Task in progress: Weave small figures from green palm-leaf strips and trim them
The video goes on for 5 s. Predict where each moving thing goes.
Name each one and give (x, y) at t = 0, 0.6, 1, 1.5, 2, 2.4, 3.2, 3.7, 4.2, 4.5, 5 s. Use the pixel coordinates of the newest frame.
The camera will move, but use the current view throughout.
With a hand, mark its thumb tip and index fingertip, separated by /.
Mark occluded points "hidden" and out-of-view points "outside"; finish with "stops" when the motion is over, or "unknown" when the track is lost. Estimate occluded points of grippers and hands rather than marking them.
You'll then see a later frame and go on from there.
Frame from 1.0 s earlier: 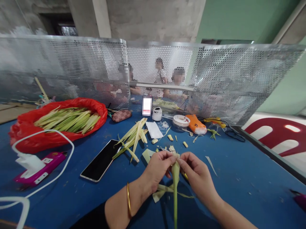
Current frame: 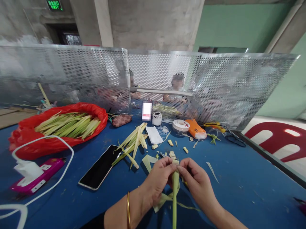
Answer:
green palm-leaf strip bunch: (175, 188) (168, 185) (167, 186) (156, 181) (167, 186) (170, 186) (161, 181) (166, 160) (178, 144) (175, 159) (182, 163)
left hand: (182, 163)/(176, 169) (174, 155)/(171, 162) (170, 151)/(167, 158) (164, 146)/(162, 154) (172, 152)/(170, 159) (173, 154)/(172, 160) (164, 146)/(162, 152) (160, 143)/(157, 146) (149, 171)/(152, 175) (166, 152)/(164, 154) (183, 168)/(179, 173)
right hand: (179, 165)/(181, 173) (183, 174)/(186, 184) (181, 180)/(185, 188) (206, 158)/(202, 155) (171, 168)/(172, 168) (173, 169)/(176, 174) (187, 199)/(191, 202) (170, 170)/(166, 170) (196, 153)/(193, 152) (191, 159)/(189, 162) (184, 165)/(182, 160)

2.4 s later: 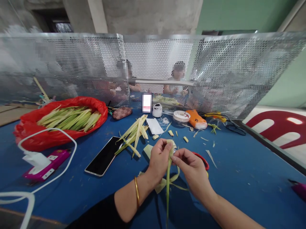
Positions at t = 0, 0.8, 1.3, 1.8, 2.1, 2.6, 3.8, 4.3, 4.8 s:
green palm-leaf strip bunch: (169, 170) (161, 167) (165, 148) (178, 133) (174, 146) (180, 151) (183, 151) (175, 152) (166, 174)
left hand: (172, 142)/(171, 148) (163, 135)/(161, 141) (159, 132)/(156, 135) (149, 158)/(153, 162) (165, 140)/(163, 143) (182, 154)/(178, 159) (179, 153)/(180, 163) (176, 156)/(175, 164) (183, 160)/(180, 168)
right hand: (172, 156)/(175, 160) (185, 181)/(188, 184) (169, 157)/(166, 157) (195, 141)/(192, 140) (189, 146)/(188, 149) (183, 152)/(181, 147) (182, 150)/(183, 156) (181, 166)/(179, 175) (182, 159)/(181, 165)

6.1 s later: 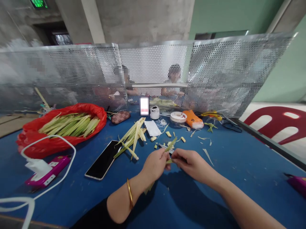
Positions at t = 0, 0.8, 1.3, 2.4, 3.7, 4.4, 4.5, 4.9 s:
green palm-leaf strip bunch: (167, 151) (163, 172) (160, 169) (159, 160) (174, 159) (157, 174) (148, 163) (105, 148)
red and yellow handled scissors: (171, 154) (171, 154) (171, 154) (171, 154) (171, 154) (171, 154) (171, 154) (183, 160)
left hand: (170, 153)/(170, 161) (175, 155)/(175, 165) (170, 148)/(171, 153) (157, 137)/(158, 140) (177, 152)/(177, 166) (169, 150)/(168, 155) (154, 138)/(155, 141) (100, 125)/(99, 122)
right hand: (175, 160)/(175, 163) (179, 152)/(177, 156) (194, 137)/(194, 136) (163, 168)/(168, 175) (176, 152)/(178, 154) (176, 153)/(175, 153) (183, 154)/(182, 153) (191, 164)/(191, 162)

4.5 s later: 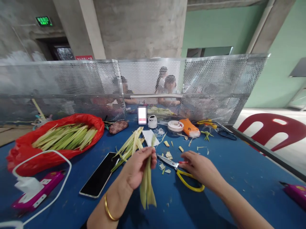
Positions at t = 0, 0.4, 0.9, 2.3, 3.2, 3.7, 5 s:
green palm-leaf strip bunch: (147, 177) (104, 162) (97, 166) (137, 164) (139, 168) (140, 174) (155, 172)
red and yellow handled scissors: (185, 172) (180, 171) (178, 167) (183, 159) stops
tangled white string: (161, 132) (161, 132) (161, 132) (161, 132) (160, 132) (174, 128) (181, 156)
left hand: (153, 150)/(154, 152) (100, 138)/(99, 136) (94, 139)/(92, 137) (143, 145)/(144, 149) (144, 148)/(146, 150) (144, 149)/(147, 150) (167, 150)/(167, 155)
right hand: (182, 165)/(182, 164) (191, 176)/(190, 174) (190, 172)/(192, 173) (189, 141)/(185, 142) (160, 133)/(162, 131) (175, 127)/(178, 131) (183, 151)/(184, 156)

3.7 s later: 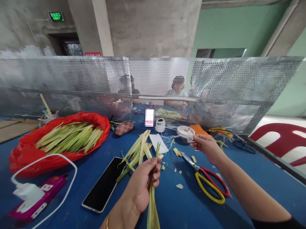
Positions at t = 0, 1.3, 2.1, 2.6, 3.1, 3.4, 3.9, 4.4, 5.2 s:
green palm-leaf strip bunch: (153, 191) (170, 190) (159, 177) (166, 185) (165, 176) (163, 174) (160, 173) (158, 177) (158, 175)
tangled white string: (189, 136) (202, 174) (205, 171) (181, 167) (187, 168) (194, 165) (196, 161) (206, 155) (210, 154)
left hand: (157, 159)/(160, 161) (183, 164)/(183, 169) (163, 150)/(163, 151) (176, 159)/(177, 166) (173, 157)/(174, 165) (171, 156)/(171, 161) (165, 154)/(166, 157) (161, 151)/(163, 154) (160, 151)/(161, 152)
right hand: (190, 136)/(193, 139) (204, 167)/(204, 173) (210, 163)/(205, 163) (178, 170)/(176, 159) (190, 160)/(188, 164) (196, 156)/(194, 159) (198, 155)/(198, 155) (209, 150)/(207, 147) (213, 149)/(213, 148)

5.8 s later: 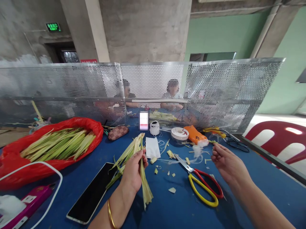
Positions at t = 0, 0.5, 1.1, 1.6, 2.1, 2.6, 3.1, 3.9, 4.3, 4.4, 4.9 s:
green palm-leaf strip bunch: (144, 177) (145, 177) (141, 174) (137, 172) (131, 169) (151, 179) (174, 188) (157, 192) (137, 174) (137, 174) (140, 177)
tangled white string: (197, 151) (172, 169) (173, 169) (189, 173) (193, 150) (188, 177) (184, 191) (194, 190) (190, 170) (186, 166) (165, 173)
left hand: (144, 151)/(145, 151) (145, 151)/(146, 150) (140, 149)/(141, 148) (134, 150)/(136, 149) (128, 150)/(128, 148) (161, 159)/(162, 162) (185, 180)/(185, 187) (164, 162)/(164, 166) (133, 147)/(134, 146) (131, 147)/(132, 145) (140, 149)/(142, 148)
right hand: (212, 146)/(215, 144) (180, 169)/(178, 172) (181, 162)/(181, 167) (189, 155)/(190, 158) (220, 149)/(222, 147) (199, 153)/(193, 150) (182, 166)/(179, 169) (181, 165)/(182, 171) (188, 159)/(188, 163) (188, 158)/(189, 163) (201, 176)/(199, 173)

